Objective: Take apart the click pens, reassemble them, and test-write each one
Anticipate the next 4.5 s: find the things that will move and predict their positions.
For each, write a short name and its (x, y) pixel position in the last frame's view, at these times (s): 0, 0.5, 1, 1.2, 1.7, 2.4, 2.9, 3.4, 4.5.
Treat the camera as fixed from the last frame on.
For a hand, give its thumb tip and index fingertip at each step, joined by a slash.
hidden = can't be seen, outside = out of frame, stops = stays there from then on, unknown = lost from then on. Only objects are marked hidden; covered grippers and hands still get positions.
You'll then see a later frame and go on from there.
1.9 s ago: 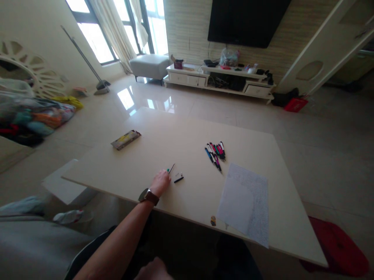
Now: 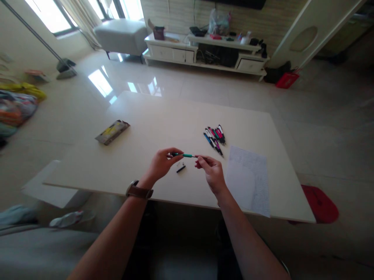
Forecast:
green click pen barrel: (185, 155) (191, 158) (192, 157) (193, 158) (193, 158) (193, 158) (193, 156) (192, 157) (183, 156)
thin pen ink refill: (197, 156) (203, 156) (204, 157) (204, 157) (204, 157) (204, 157) (203, 157) (203, 157) (190, 150)
left hand: (184, 156)/(184, 155) (193, 159)/(191, 159) (194, 159)/(192, 159) (194, 159)/(192, 159) (193, 159)/(191, 159) (192, 160)/(191, 160) (193, 158)/(191, 157) (193, 158)/(191, 158) (187, 159)/(189, 160)
right hand: (199, 157)/(196, 156) (206, 155)/(202, 157) (206, 156)/(204, 157) (207, 155)/(204, 157) (205, 155)/(202, 157) (205, 156)/(203, 157) (204, 156)/(202, 156) (205, 156)/(202, 156) (195, 162)/(197, 155)

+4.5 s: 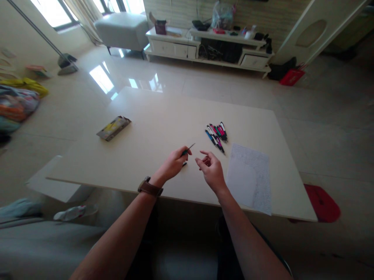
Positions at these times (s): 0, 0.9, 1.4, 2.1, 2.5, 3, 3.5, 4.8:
green click pen barrel: (185, 152) (175, 158) (186, 158) (190, 157) (190, 159) (179, 161) hidden (187, 162)
thin pen ink refill: (191, 146) (180, 155) (191, 151) (196, 157) (196, 157) (184, 159) hidden (193, 159)
black pen grip section: (185, 164) (185, 164) (185, 164) (185, 164) (185, 164) (185, 164) (184, 166) (203, 156)
left hand: (188, 155)/(191, 156) (179, 161)/(178, 163) (197, 162)/(194, 163) (194, 160)/(193, 165) (194, 161)/(193, 165) (182, 165)/(181, 162) (180, 170)/(180, 170) (192, 166)/(194, 157)
right hand: (196, 159)/(199, 152) (199, 163)/(197, 164) (198, 156)/(197, 159) (200, 155)/(204, 154) (199, 156)/(202, 155) (195, 163)/(198, 156) (202, 163)/(202, 160) (209, 152)/(209, 155)

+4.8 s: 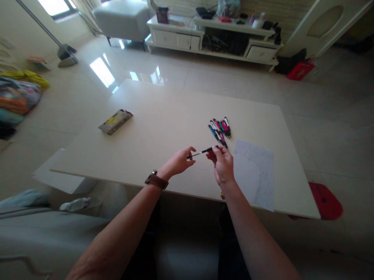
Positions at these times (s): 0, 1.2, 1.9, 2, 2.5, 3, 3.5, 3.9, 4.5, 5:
green click pen barrel: (189, 157) (190, 161) (189, 160) (190, 161) (189, 160) (189, 161) (181, 156) (186, 157) (190, 159) (195, 151)
black pen grip section: (207, 150) (196, 162) (194, 161) (196, 162) (196, 160) (193, 162) (186, 154) (192, 154) (194, 144) (200, 149)
left hand: (195, 161)/(197, 152) (192, 163)/(195, 155) (190, 161)/(194, 155) (190, 161)/(194, 155) (191, 161)/(194, 157) (191, 162)/(194, 158) (184, 158)/(185, 154) (188, 156)/(187, 157) (199, 148)/(199, 151) (199, 152)/(200, 153)
right hand: (213, 147)/(213, 150) (197, 155)/(198, 168) (195, 159)/(196, 165) (196, 157)/(198, 168) (194, 160)/(195, 162) (196, 159)/(198, 167) (199, 159)/(198, 162) (198, 160)/(197, 163) (202, 153)/(200, 152) (210, 149)/(208, 149)

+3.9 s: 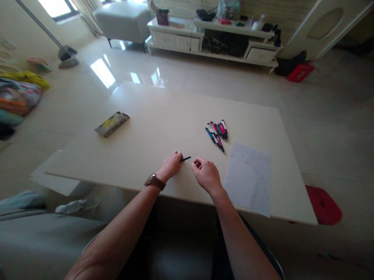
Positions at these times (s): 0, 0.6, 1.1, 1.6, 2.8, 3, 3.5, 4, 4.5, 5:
green click pen barrel: (182, 160) (184, 163) (190, 156) (192, 157) (191, 158) (188, 156) (182, 149) (186, 159) (236, 155) (278, 165)
black pen grip section: (188, 158) (189, 149) (195, 154) (196, 157) (196, 158) (196, 156) (190, 158) (192, 167) (221, 169) (261, 171)
small silver pen tip: hidden (197, 156) (203, 153) (198, 157) hidden hidden hidden hidden hidden (254, 173)
left hand: (184, 160)/(183, 161) (193, 153)/(194, 155) (194, 157)/(195, 157) (195, 160)/(196, 159) (195, 161)/(198, 158) (189, 158)/(191, 155) (176, 143)/(180, 143) (183, 147)/(186, 151) (213, 178)/(214, 173) (223, 203)/(234, 200)
right hand: (193, 165)/(192, 167) (196, 158)/(195, 157) (205, 154)/(203, 154) (199, 156)/(198, 159) (199, 156)/(200, 165) (201, 155)/(200, 158) (194, 164)/(192, 163) (186, 167)/(185, 168) (237, 148)/(228, 154) (295, 156)/(271, 172)

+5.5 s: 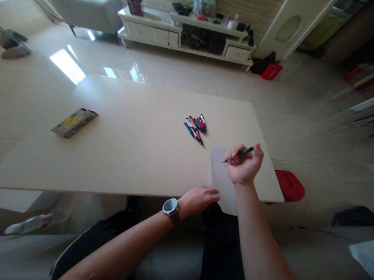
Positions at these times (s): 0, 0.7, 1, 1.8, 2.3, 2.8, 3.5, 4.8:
green click pen barrel: (245, 152) (224, 154) (211, 155) (202, 158) (192, 174) (188, 177) (187, 176) (198, 168)
black pen grip section: (230, 159) (208, 163) (199, 163) (189, 163) (181, 173) (180, 178) (179, 177) hidden
small silver pen tip: (224, 162) (203, 165) (195, 166) (184, 165) (176, 173) hidden hidden hidden
scribbled sheet of paper: (228, 179) (192, 165) (178, 159) (171, 165) (163, 168) (163, 168) (163, 168) (197, 181)
right hand: (259, 142)/(239, 159) (232, 145)/(222, 163) (217, 146)/(209, 163) (198, 149)/(190, 156) (177, 173)/(178, 175) (176, 180)/(178, 181) (174, 179)/(177, 181) (193, 168)/(196, 166)

